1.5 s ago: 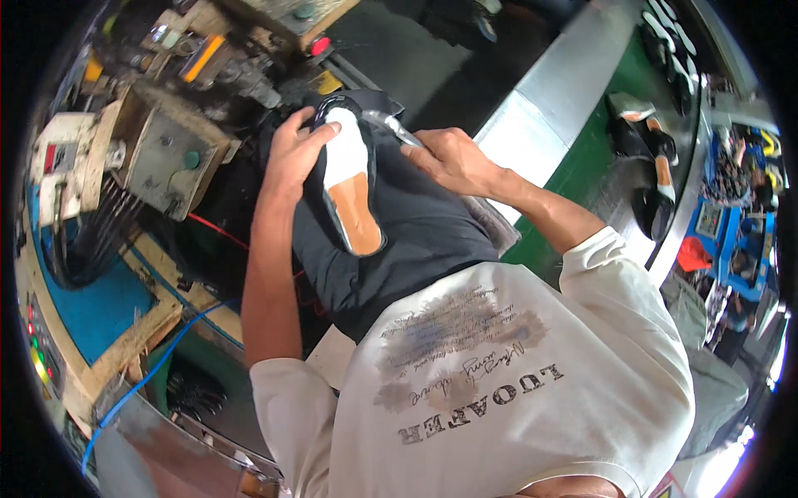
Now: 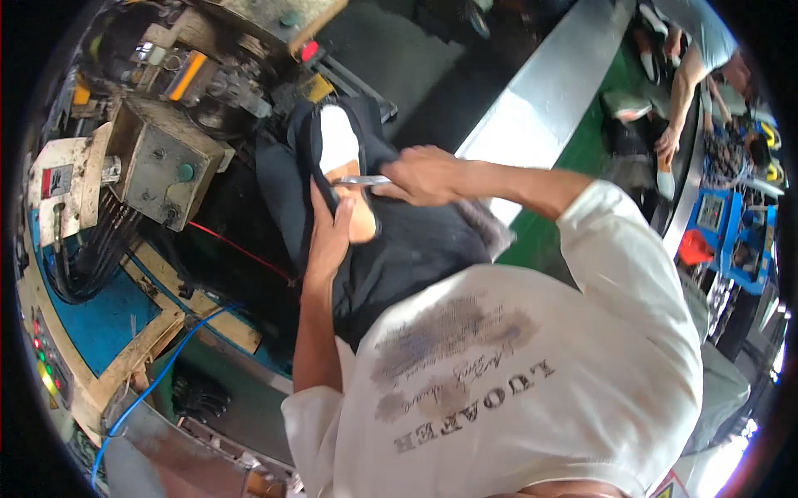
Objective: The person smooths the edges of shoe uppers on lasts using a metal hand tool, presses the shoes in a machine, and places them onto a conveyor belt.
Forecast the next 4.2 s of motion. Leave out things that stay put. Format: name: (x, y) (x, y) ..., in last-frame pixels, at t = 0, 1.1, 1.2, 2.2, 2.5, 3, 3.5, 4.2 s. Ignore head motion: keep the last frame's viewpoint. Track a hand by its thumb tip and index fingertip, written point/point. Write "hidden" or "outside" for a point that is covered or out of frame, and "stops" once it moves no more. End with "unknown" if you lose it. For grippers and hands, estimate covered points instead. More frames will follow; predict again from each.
black shoe on a last with tan and white insole: (343, 172) (351, 176) (351, 174) (358, 171) (393, 167) (373, 168) (322, 183) (351, 206)
metal lasting pliers: (372, 181) (371, 152) (375, 148) (438, 145) (486, 169) (492, 188) stops
left hand: (351, 202)/(322, 184) (359, 187)/(325, 160) (362, 186)/(327, 159) (374, 192)/(338, 155) (396, 190)/(399, 153) (326, 202)/(291, 150) (307, 223)/(248, 143) (273, 159)/(317, 122)
right hand: (381, 193)/(397, 181) (386, 160)/(384, 142) (393, 161)/(391, 142) (449, 167)/(453, 150) (479, 185)/(490, 154) (411, 189)/(408, 138) (364, 236)/(368, 176) (322, 130)/(295, 135)

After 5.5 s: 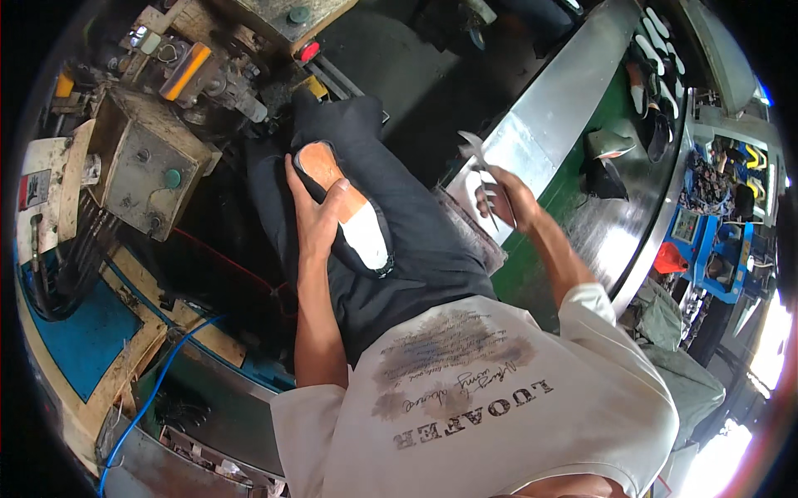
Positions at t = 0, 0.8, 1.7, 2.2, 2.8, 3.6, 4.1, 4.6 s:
metal lasting pliers: (480, 164) (360, 153) (352, 166) (341, 158) (340, 170) (333, 166) (338, 179) (323, 166)
left hand: (345, 181)/(292, 159) (336, 188)/(286, 168) (327, 184)/(291, 161) (306, 173)/(290, 160) (297, 173)/(295, 158) (298, 173)/(294, 161) (289, 168)/(302, 152) (299, 172)/(298, 159)
right hand: (488, 173)/(473, 176) (363, 171)/(384, 159) (360, 176)/(379, 164) (350, 167)/(369, 159) (349, 180)/(371, 175) (341, 177)/(366, 176) (346, 192)/(365, 189) (324, 175)/(346, 167)

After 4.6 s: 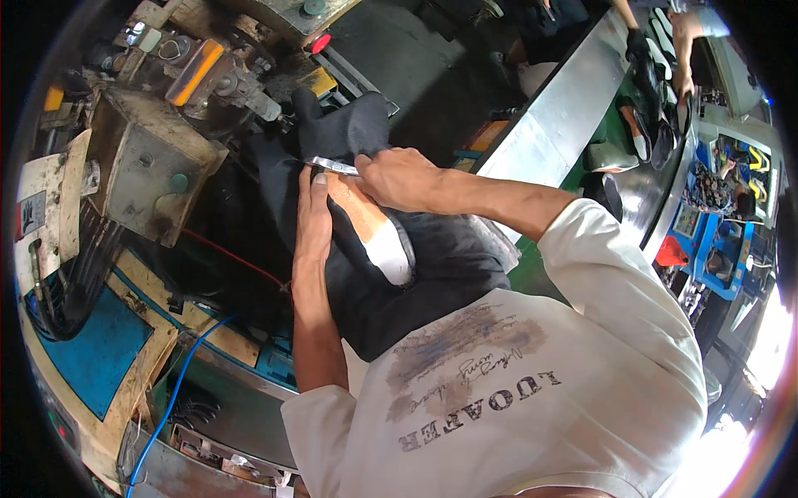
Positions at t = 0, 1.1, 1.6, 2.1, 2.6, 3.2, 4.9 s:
black shoe on a last with tan and white insole: (365, 222) (366, 225) (360, 231) (367, 240) (365, 237) (367, 231) (370, 230)
metal lasting pliers: (344, 168) (348, 174) (455, 166) (373, 213) (352, 200) (432, 128) (350, 181)
left hand: (319, 175)/(316, 159) (349, 197)/(317, 160) (334, 194)/(308, 160) (334, 197)/(298, 164) (333, 197)/(303, 164) (325, 188)/(312, 159) (317, 183)/(325, 166)
right hand: (349, 181)/(371, 172) (353, 191)/(369, 174) (426, 203)/(417, 195) (367, 221)/(348, 203) (342, 213)/(326, 193) (384, 145)/(371, 149) (359, 199)/(386, 188)

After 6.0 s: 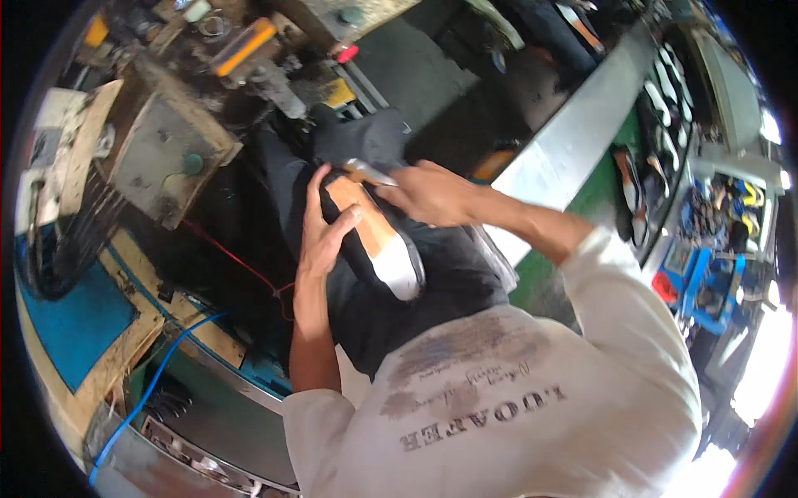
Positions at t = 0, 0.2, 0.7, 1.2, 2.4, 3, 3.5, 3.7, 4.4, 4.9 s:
black shoe on a last with tan and white insole: (373, 233) (366, 239) (387, 195) (377, 206) (393, 204) (407, 210) (400, 210) stops
metal lasting pliers: (377, 177) (427, 205) (419, 119) (421, 172) (395, 221) (406, 242) (431, 184) (413, 192) (400, 219) (396, 228)
left hand: (355, 203)/(327, 163) (344, 201)/(315, 164) (362, 232)/(319, 216) (348, 232)/(317, 212) (380, 253)/(338, 209) (379, 259)/(362, 209) (380, 255)/(367, 212) (381, 252)/(370, 213) (376, 256)/(334, 209) (380, 254)/(341, 214)
right hand: (384, 200)/(404, 192) (415, 241)/(425, 214) (415, 158)/(419, 133) (427, 195)/(429, 186) (412, 241)/(424, 233) (436, 263)/(445, 253) (423, 221)/(438, 217) (416, 217)/(433, 213) (407, 239)/(420, 229) (409, 258)/(419, 255)

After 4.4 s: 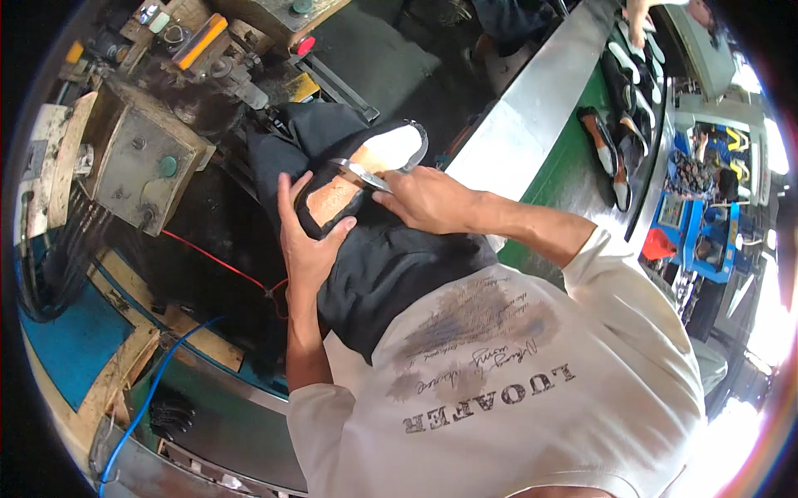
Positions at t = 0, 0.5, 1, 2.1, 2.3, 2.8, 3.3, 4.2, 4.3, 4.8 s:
black shoe on a last with tan and white insole: (362, 172) (363, 168) (360, 162) (351, 197) (359, 196) (357, 202) (347, 206) (352, 200) stops
metal lasting pliers: (370, 179) (360, 176) (342, 176) (382, 184) (403, 163) (346, 154) (348, 173) (354, 169) (350, 173) (361, 168)
left hand: (350, 218)/(304, 176) (354, 216)/(309, 179) (348, 214)/(320, 186) (315, 163)/(311, 127) (322, 158)/(314, 120) (300, 148)/(311, 130) (299, 158)/(316, 138) (303, 154)/(316, 136) (305, 152)/(318, 134) (310, 148)/(324, 137)
right hand: (379, 196)/(393, 188) (375, 201)/(389, 204) (352, 195)/(371, 189) (382, 210)/(396, 195) (408, 175)/(414, 191) (363, 173)/(379, 174) (390, 197)/(392, 185) (369, 191)/(383, 194) (376, 197)/(386, 192) (383, 187)/(396, 180)

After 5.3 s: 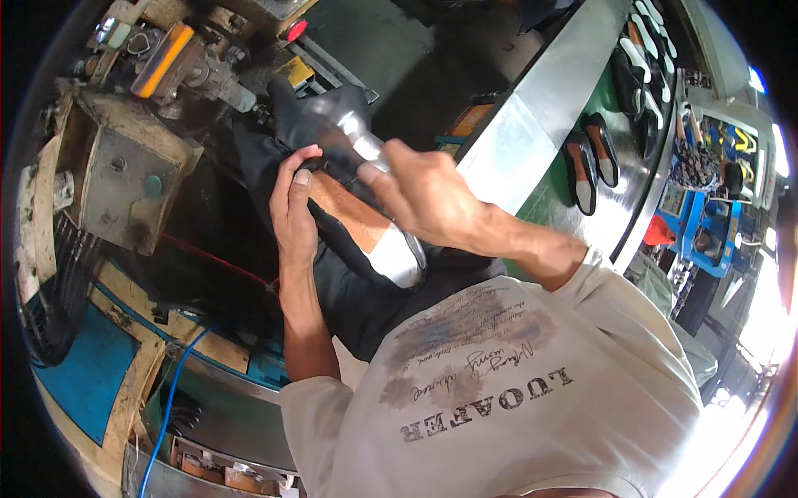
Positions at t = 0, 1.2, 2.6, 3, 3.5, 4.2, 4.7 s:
black shoe on a last with tan and white insole: (364, 225) (362, 224) (457, 159) (495, 177) (498, 171) (492, 172) (481, 165)
metal lasting pliers: (369, 149) (335, 152) (509, 167) (602, 159) (551, 160) (527, 155) (520, 140)
left hand: (300, 172)/(313, 152) (302, 171)/(297, 142) (453, 210)/(431, 144) (489, 194)/(489, 150) (495, 187)/(486, 143) (495, 187)/(485, 145) (484, 171)/(475, 144)
right hand: (360, 190)/(384, 183) (348, 178)/(373, 164) (492, 185)/(484, 178) (599, 172)/(579, 182) (557, 163)/(547, 174) (537, 172)/(547, 163) (529, 168)/(532, 160)

